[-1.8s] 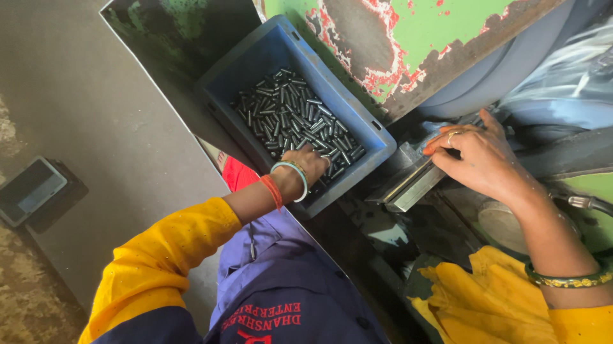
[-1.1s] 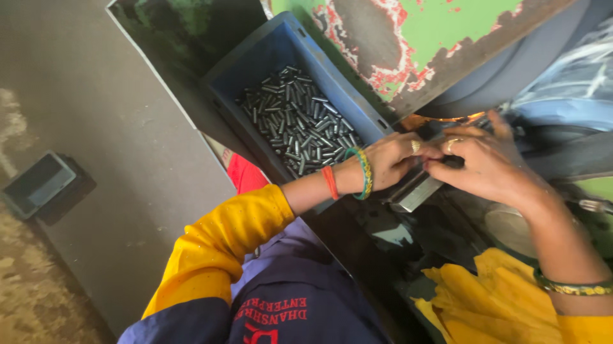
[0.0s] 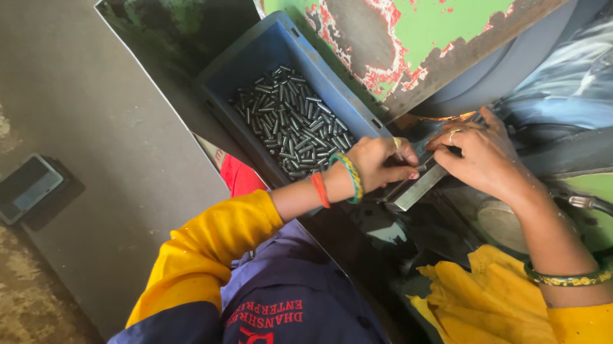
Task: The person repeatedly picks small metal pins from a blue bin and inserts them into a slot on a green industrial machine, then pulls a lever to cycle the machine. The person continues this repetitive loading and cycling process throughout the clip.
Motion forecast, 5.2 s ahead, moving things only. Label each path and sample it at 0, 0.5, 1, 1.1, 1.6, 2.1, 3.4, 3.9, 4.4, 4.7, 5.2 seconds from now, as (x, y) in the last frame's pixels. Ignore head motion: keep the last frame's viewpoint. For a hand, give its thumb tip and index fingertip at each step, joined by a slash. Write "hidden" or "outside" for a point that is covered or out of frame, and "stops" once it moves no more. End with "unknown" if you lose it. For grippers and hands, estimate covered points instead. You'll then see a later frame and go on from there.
left hand: (413, 174)/(412, 161) (401, 157)/(412, 145) (311, 176)/(318, 170) (312, 176)/(318, 169) (406, 166)/(414, 153) (398, 154)/(411, 142) (419, 160)/(424, 147) (329, 146)/(335, 137) (326, 156)/(330, 146) (402, 158)/(408, 147) (348, 136)/(356, 126)
right hand: (439, 155)/(434, 149) (429, 169)/(431, 155) (433, 162)/(427, 157) (434, 160)/(428, 155) (439, 155)/(434, 149) (427, 166)/(427, 153) (437, 149)/(433, 147) (432, 161)/(429, 155) (435, 155)/(432, 151) (437, 149)/(433, 146) (429, 164)/(426, 157)

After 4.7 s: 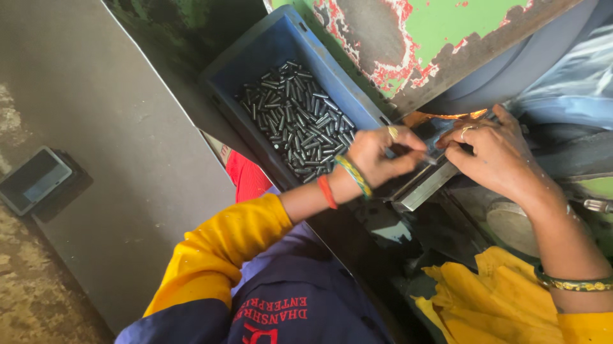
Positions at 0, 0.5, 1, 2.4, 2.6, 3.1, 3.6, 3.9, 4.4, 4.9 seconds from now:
small metal pin: hidden hidden hidden hidden (379, 140) (437, 165) hidden hidden hidden hidden
left hand: (413, 159)/(419, 147) (358, 135)/(367, 125) (318, 140)/(323, 131) (322, 145)/(329, 137) (368, 150)/(382, 135) (423, 161)/(439, 150) (329, 147)/(336, 140) (333, 144)/(334, 142) (412, 155)/(417, 145) (408, 155)/(432, 139)
right hand: (449, 150)/(445, 146) (439, 165)/(437, 157) (446, 158)/(440, 155) (447, 159)/(440, 155) (449, 153)/(443, 152) (447, 150)/(440, 141) (441, 160)/(438, 155) (443, 159)/(438, 155) (451, 154)/(446, 149) (436, 167)/(441, 148)

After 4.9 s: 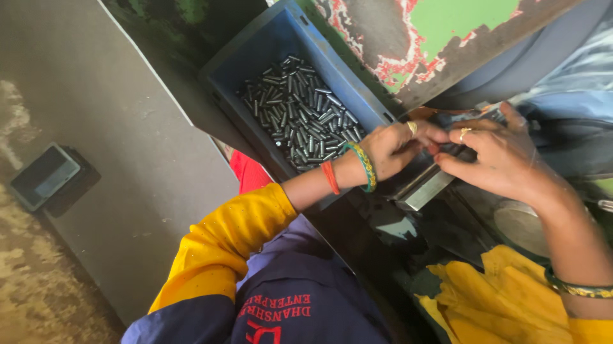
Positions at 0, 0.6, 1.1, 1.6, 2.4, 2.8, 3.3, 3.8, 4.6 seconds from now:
small metal pin: hidden hidden hidden hidden (394, 142) (437, 170) hidden hidden hidden
left hand: (414, 149)/(438, 133) (323, 168)/(329, 161) (424, 162)/(419, 150) (401, 148)/(406, 130) (387, 152)/(384, 143) (426, 173)/(441, 162) (358, 132)/(364, 123) (311, 151)/(314, 151) (432, 151)/(440, 124)
right hand: (441, 161)/(447, 142) (451, 152)/(443, 145) (454, 143)/(448, 138) (443, 163)/(440, 148) (453, 148)/(446, 143) (458, 143)/(447, 136) (444, 159)/(439, 144) (451, 152)/(442, 142) (445, 156)/(448, 140)

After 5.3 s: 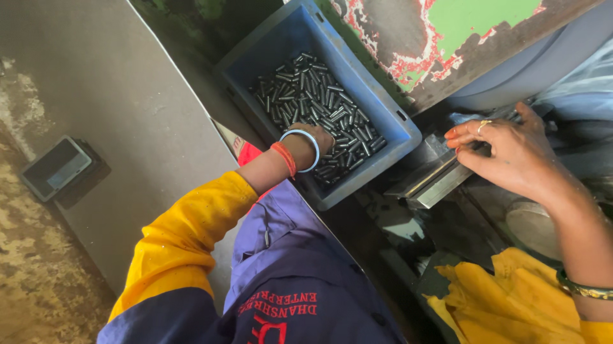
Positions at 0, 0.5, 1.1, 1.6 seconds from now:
left hand: (317, 149)/(320, 148) (427, 162)/(427, 148) (368, 126)/(379, 113) (320, 123)/(323, 113)

